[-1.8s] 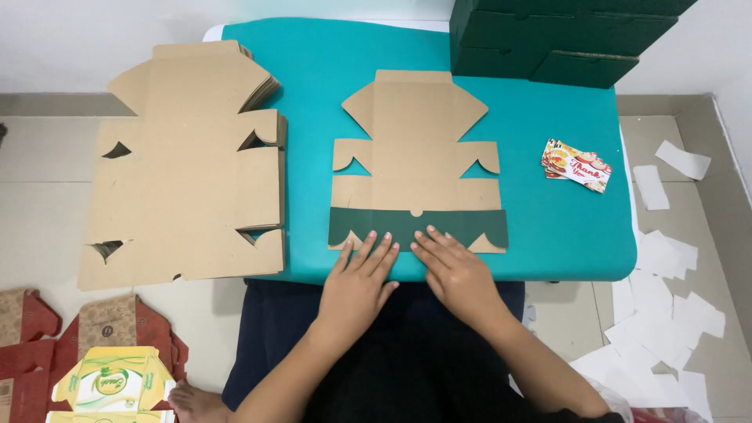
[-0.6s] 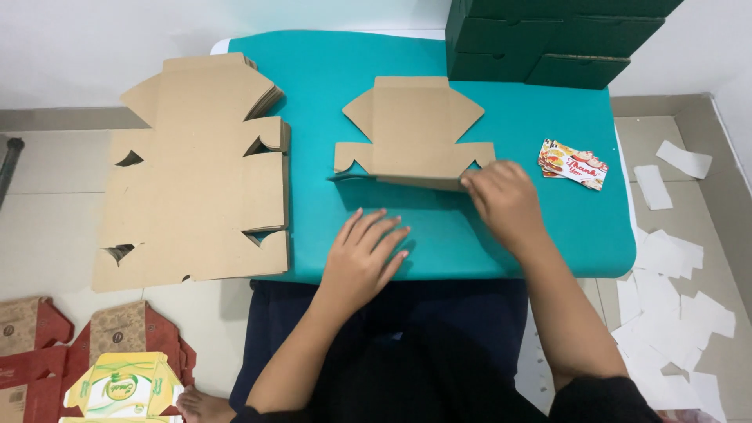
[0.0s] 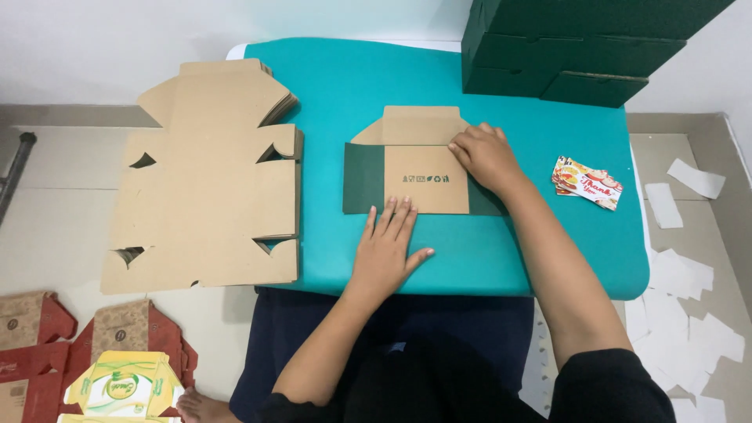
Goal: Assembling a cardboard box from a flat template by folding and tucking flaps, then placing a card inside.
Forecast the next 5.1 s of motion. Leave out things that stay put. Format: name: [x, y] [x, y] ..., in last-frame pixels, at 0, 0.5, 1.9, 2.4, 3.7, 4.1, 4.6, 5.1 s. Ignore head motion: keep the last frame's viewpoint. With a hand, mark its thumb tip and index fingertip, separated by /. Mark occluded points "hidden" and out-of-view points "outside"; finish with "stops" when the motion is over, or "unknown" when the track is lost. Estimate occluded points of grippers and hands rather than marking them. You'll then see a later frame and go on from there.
green and brown cardboard box template: [424, 165] [424, 166] [444, 201] [446, 171] [440, 172] [440, 171] [450, 152] [420, 247]
left hand: [435, 250]/[416, 210] [431, 248]/[405, 207] [361, 224]/[354, 200] [372, 180]/[353, 160] [448, 297]/[428, 230] [444, 302]/[426, 241] [427, 274]/[415, 222] [353, 244]/[333, 207]
right hand: [452, 147]/[457, 150] [453, 224]/[442, 211] [512, 222]/[509, 227] [482, 208]/[485, 186] [441, 250]/[435, 232] [518, 193]/[528, 166] [527, 199]/[537, 172] [421, 316]/[404, 292]

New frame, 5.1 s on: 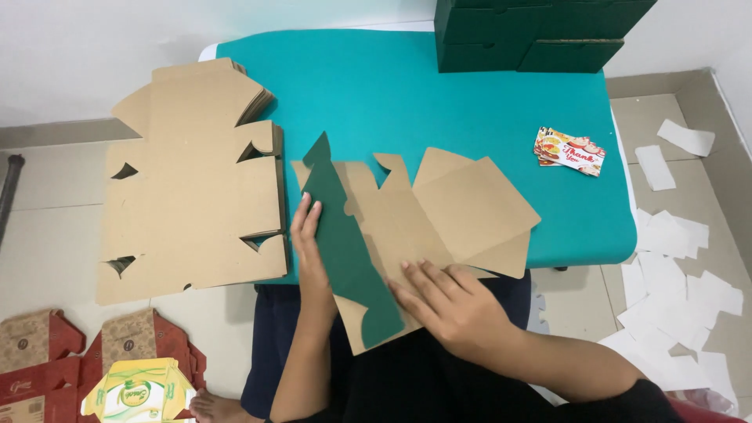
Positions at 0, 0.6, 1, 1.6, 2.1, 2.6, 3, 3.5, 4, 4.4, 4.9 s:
green and brown cardboard box template: [405, 235] [437, 193] [433, 191] stops
left hand: [339, 237]/[317, 202] [323, 239]/[323, 216] [325, 237]/[296, 203] [343, 231]/[346, 214] [341, 229]/[332, 207] [334, 229]/[326, 208] [342, 249]/[335, 222] [367, 265]/[336, 234] [390, 275]/[352, 237] [391, 279]/[353, 240] [413, 270]/[389, 235]
right hand: [411, 303]/[393, 281] [393, 267]/[385, 232] [375, 264]/[381, 230] [372, 238]/[375, 210] [349, 236]/[340, 215] [349, 237]/[335, 213] [392, 282]/[375, 237] [411, 232]/[411, 203] [381, 258]/[369, 243] [401, 257]/[389, 241] [419, 251]/[414, 245]

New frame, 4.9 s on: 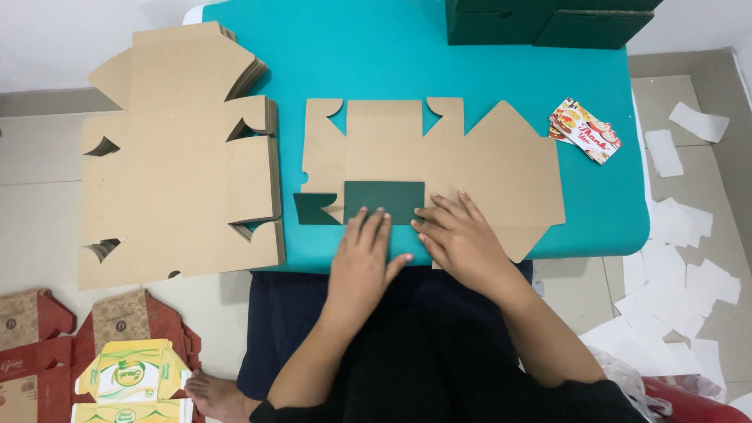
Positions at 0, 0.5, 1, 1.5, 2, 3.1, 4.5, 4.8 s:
left hand: [412, 256]/[388, 218] [443, 290]/[425, 214] [447, 293]/[425, 211] [449, 287]/[432, 217] [463, 279]/[443, 220] [483, 282]/[474, 221] [534, 287]/[535, 230] [537, 286]/[532, 234]
right hand: [419, 236]/[414, 229] [446, 275]/[429, 227] [461, 211]/[471, 181] [444, 230]/[437, 220] [474, 250]/[471, 228] [479, 231]/[476, 220] [544, 220]/[549, 193] [529, 185]/[541, 151]

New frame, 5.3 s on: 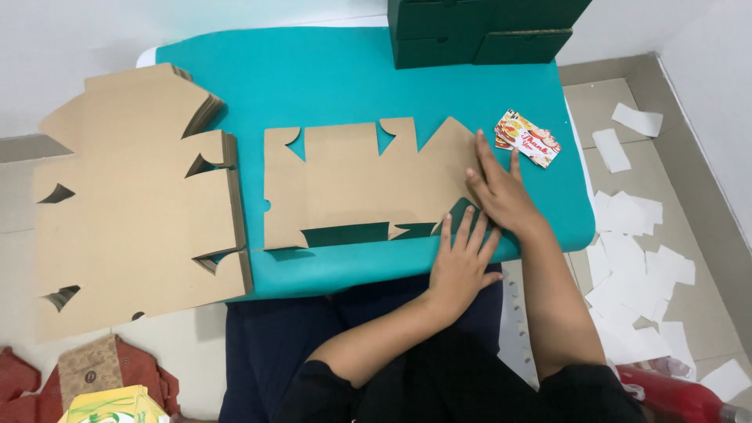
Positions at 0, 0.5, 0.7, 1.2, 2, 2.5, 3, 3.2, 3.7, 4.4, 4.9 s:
green and brown cardboard box template: [376, 184] [393, 203] [389, 201] [380, 185] [377, 178] [379, 173] [377, 172] [377, 170] [382, 181] stops
left hand: [502, 275]/[499, 229] [471, 300]/[469, 298] [405, 305]/[409, 306] [264, 246]/[254, 226] [311, 250]/[283, 229] [321, 250]/[283, 230] [350, 252]/[340, 221] [349, 249]/[340, 218] [341, 251]/[341, 225] [349, 249]/[346, 225] [349, 250]/[346, 224]
right hand: [464, 169]/[473, 130] [525, 195]/[494, 166] [515, 229]/[479, 198] [381, 260]/[371, 254] [301, 239]/[296, 233] [347, 241]/[336, 227] [355, 261]/[334, 222] [355, 265]/[335, 228] [355, 223]/[351, 200] [361, 239]/[357, 216] [362, 243]/[355, 222]

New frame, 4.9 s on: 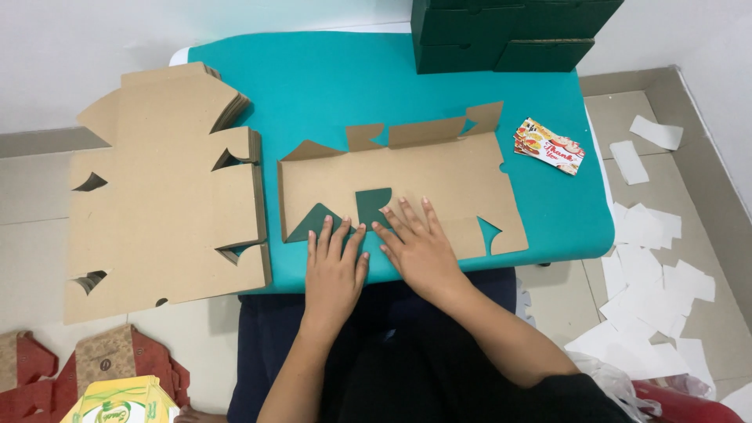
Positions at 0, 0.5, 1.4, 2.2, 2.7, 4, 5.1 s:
left hand: [367, 252]/[364, 227] [369, 254]/[364, 227] [392, 250]/[398, 229] [398, 250]/[402, 230] [412, 254]/[405, 229] [481, 280]/[477, 234] [445, 220]/[452, 210]
right hand: [380, 245]/[374, 224] [390, 243]/[393, 226] [434, 280]/[430, 233] [435, 231]/[427, 221] [451, 254]/[453, 236] [507, 227]/[521, 207] [477, 225]/[478, 216]

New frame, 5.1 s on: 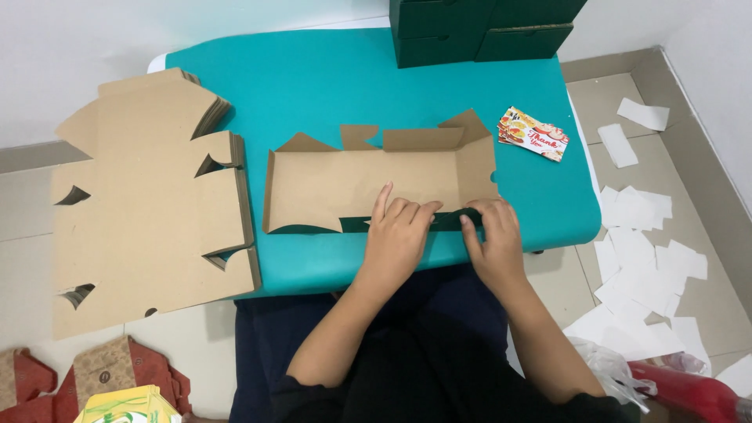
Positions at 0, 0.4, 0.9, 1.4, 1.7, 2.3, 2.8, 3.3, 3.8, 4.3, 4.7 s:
green and brown cardboard box template: [383, 180] [382, 180] [377, 178] [374, 179] [370, 180] [372, 180] [373, 172] [372, 173] [375, 170] [382, 168] [384, 153]
left hand: [431, 215]/[437, 204] [431, 216]/[437, 205] [431, 215]/[438, 199] [426, 215]/[443, 188] [422, 221]/[437, 187] [349, 231]/[353, 223] [396, 218]/[400, 214] [387, 213]/[389, 215] [404, 214]/[406, 210] [419, 218]/[424, 211] [398, 215]/[406, 210]
right hand: [464, 217]/[465, 209] [469, 214]/[470, 210] [453, 212]/[454, 210] [446, 213]/[450, 208] [434, 218]/[439, 210] [431, 216]/[440, 213] [429, 216]/[438, 214] [430, 216]/[439, 215] [431, 218]/[437, 216] [432, 219]/[435, 217] [484, 188]/[474, 169]

